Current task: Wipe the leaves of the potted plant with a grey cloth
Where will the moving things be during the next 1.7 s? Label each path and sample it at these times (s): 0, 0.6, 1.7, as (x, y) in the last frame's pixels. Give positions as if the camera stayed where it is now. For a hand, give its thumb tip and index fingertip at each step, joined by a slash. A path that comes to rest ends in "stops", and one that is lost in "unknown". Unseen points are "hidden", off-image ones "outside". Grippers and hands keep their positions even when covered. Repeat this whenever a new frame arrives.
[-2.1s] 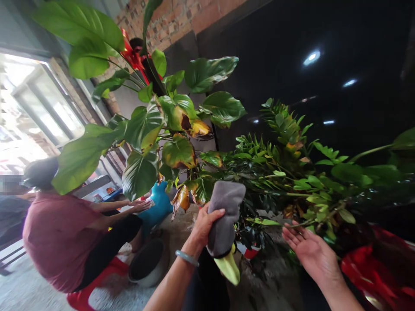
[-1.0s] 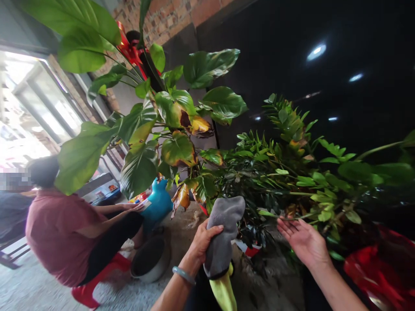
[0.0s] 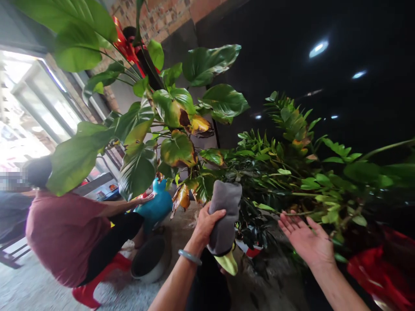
grey and yellow cloth: (224, 220) (226, 244) (238, 243)
left hand: (228, 211)/(223, 208) (231, 235)/(227, 229) (241, 233)/(235, 220)
right hand: (302, 218)/(295, 212) (284, 203)/(283, 200) (286, 243)/(281, 236)

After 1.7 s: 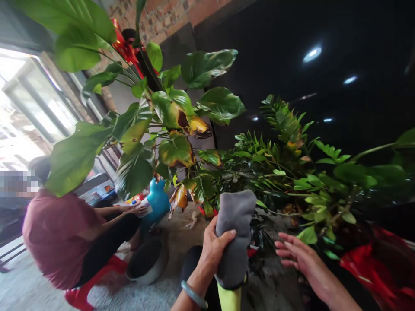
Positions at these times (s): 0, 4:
grey and yellow cloth: (234, 242) (245, 210)
left hand: (237, 232)/(231, 220) (228, 212)/(228, 210)
right hand: (279, 242)/(275, 236) (247, 197)/(249, 203)

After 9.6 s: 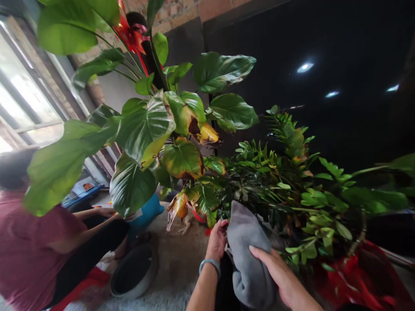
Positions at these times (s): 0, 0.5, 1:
grey and yellow cloth: (249, 257) (250, 263) (270, 259)
right hand: (248, 242)/(249, 244) (255, 249)/(254, 254) (276, 241)/(271, 243)

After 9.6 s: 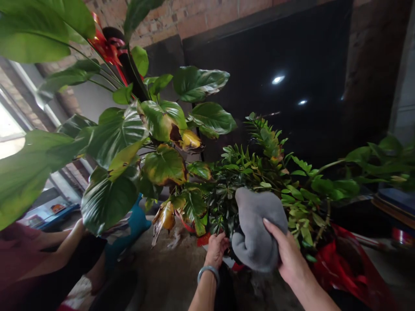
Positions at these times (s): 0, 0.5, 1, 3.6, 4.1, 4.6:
grey and yellow cloth: (260, 229) (257, 222) (266, 217) (240, 258) (238, 268) (249, 275)
right hand: (262, 222)/(260, 222) (260, 223)/(257, 223) (267, 220)/(263, 218) (239, 237)/(237, 238) (239, 239)/(236, 242) (250, 247)/(250, 249)

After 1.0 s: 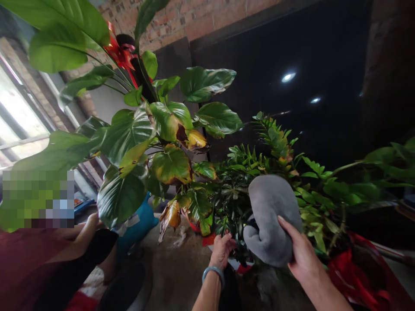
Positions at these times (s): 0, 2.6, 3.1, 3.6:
grey and yellow cloth: (274, 219) (246, 259) (243, 270) (255, 277)
right hand: (274, 223)/(271, 220) (244, 238)/(243, 239) (244, 240)/(242, 243) (256, 249)/(256, 251)

